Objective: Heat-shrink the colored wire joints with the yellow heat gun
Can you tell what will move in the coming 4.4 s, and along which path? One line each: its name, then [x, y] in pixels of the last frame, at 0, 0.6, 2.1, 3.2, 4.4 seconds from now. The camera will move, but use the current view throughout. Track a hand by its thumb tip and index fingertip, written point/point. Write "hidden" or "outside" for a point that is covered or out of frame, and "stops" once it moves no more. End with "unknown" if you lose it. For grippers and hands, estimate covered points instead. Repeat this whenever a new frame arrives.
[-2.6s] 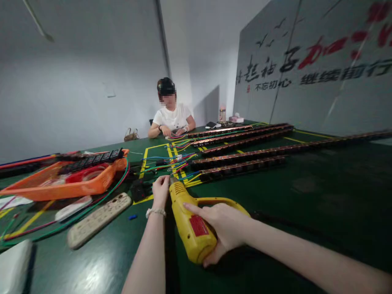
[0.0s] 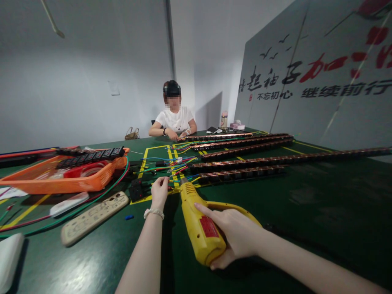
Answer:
yellow heat gun: [202, 223] [208, 220] [193, 225] [204, 221] [187, 227]
right hand: [217, 270]/[196, 203] [220, 266]/[203, 201] [206, 274]/[188, 205] [215, 270]/[201, 202] [201, 276]/[181, 206]

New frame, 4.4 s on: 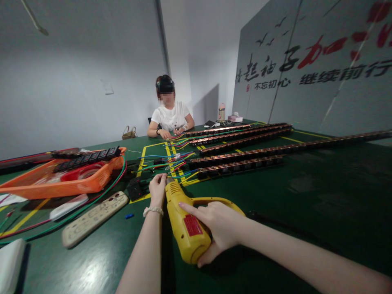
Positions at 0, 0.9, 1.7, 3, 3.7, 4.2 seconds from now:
yellow heat gun: [186, 222] [211, 215] [203, 213] [201, 211] [196, 211] [194, 212]
right hand: [202, 268]/[179, 203] [226, 257]/[205, 196] [227, 253]/[195, 195] [215, 252]/[195, 194] [207, 253]/[191, 193] [213, 246]/[187, 195]

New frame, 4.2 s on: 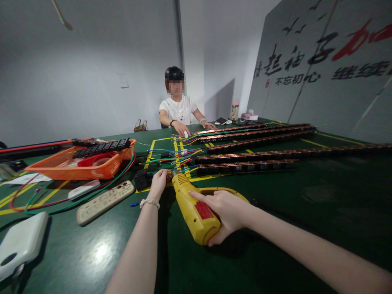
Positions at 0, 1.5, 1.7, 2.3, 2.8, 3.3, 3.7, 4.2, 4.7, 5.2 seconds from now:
yellow heat gun: [196, 208] [209, 211] [202, 212] [193, 212] [211, 210] [207, 209] [191, 210] [184, 212] [206, 209] [209, 208]
left hand: [169, 168]/[171, 172] [175, 173]/[173, 173] [176, 174]/[174, 174] [174, 171]/[172, 173] [176, 174]/[175, 176] [174, 171]/[172, 174] [166, 168]/[168, 169] [166, 171]/[167, 172] [168, 167]/[168, 170] [171, 168]/[172, 172]
right hand: [212, 245]/[190, 191] [225, 254]/[205, 192] [216, 256]/[197, 193] [205, 255]/[187, 194] [228, 253]/[207, 191] [222, 253]/[203, 191] [203, 253]/[186, 192] [196, 256]/[180, 195] [220, 250]/[202, 191] [224, 250]/[205, 190]

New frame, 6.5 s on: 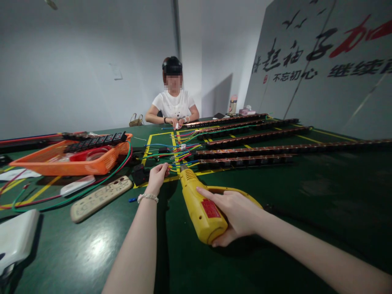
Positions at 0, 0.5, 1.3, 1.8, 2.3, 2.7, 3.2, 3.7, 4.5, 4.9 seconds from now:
yellow heat gun: [202, 207] [212, 204] [196, 206] [189, 207] [207, 204] [211, 205] [210, 205] [214, 206] [214, 198] [214, 199]
left hand: [171, 162]/[170, 169] [171, 161]/[170, 170] [170, 162]/[170, 168] [169, 164]/[170, 169] [174, 166]/[171, 173] [172, 170]/[174, 165] [172, 169]/[173, 169] [176, 166]/[174, 168] [170, 161]/[171, 164] [170, 161]/[170, 165]
right hand: [217, 247]/[198, 188] [225, 244]/[209, 186] [206, 246]/[192, 187] [200, 249]/[185, 188] [221, 244]/[204, 186] [225, 247]/[206, 187] [226, 247]/[206, 186] [227, 251]/[208, 189] [223, 235]/[211, 182] [224, 239]/[210, 183]

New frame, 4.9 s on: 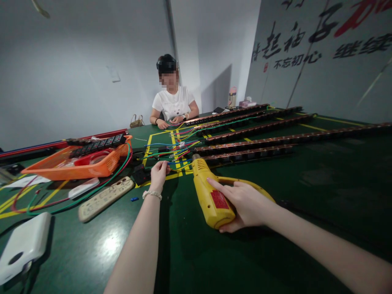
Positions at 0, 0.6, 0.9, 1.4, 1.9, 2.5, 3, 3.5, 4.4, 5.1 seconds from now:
yellow heat gun: [212, 194] [202, 197] [194, 198] [187, 199] [212, 194] [217, 192] [206, 194] [189, 198] [197, 196] [217, 191]
right hand: [223, 233]/[208, 179] [213, 232]/[197, 181] [206, 234]/[189, 181] [198, 234]/[181, 182] [225, 230]/[207, 177] [230, 227]/[214, 176] [216, 232]/[202, 179] [198, 237]/[185, 183] [209, 232]/[193, 181] [228, 225]/[213, 176]

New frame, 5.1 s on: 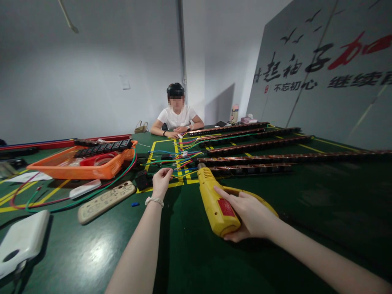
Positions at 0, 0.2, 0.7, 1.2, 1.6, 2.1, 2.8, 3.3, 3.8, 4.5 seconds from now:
yellow heat gun: [217, 203] [217, 202] [217, 202] [214, 204] [213, 207] [205, 210] [188, 210] [189, 211] [206, 212] [193, 212]
right hand: [227, 239]/[214, 187] [227, 239]/[214, 187] [227, 240]/[214, 187] [222, 244]/[211, 189] [222, 248]/[210, 192] [215, 251]/[202, 194] [195, 254]/[184, 194] [197, 252]/[185, 193] [219, 257]/[203, 196] [202, 254]/[190, 194]

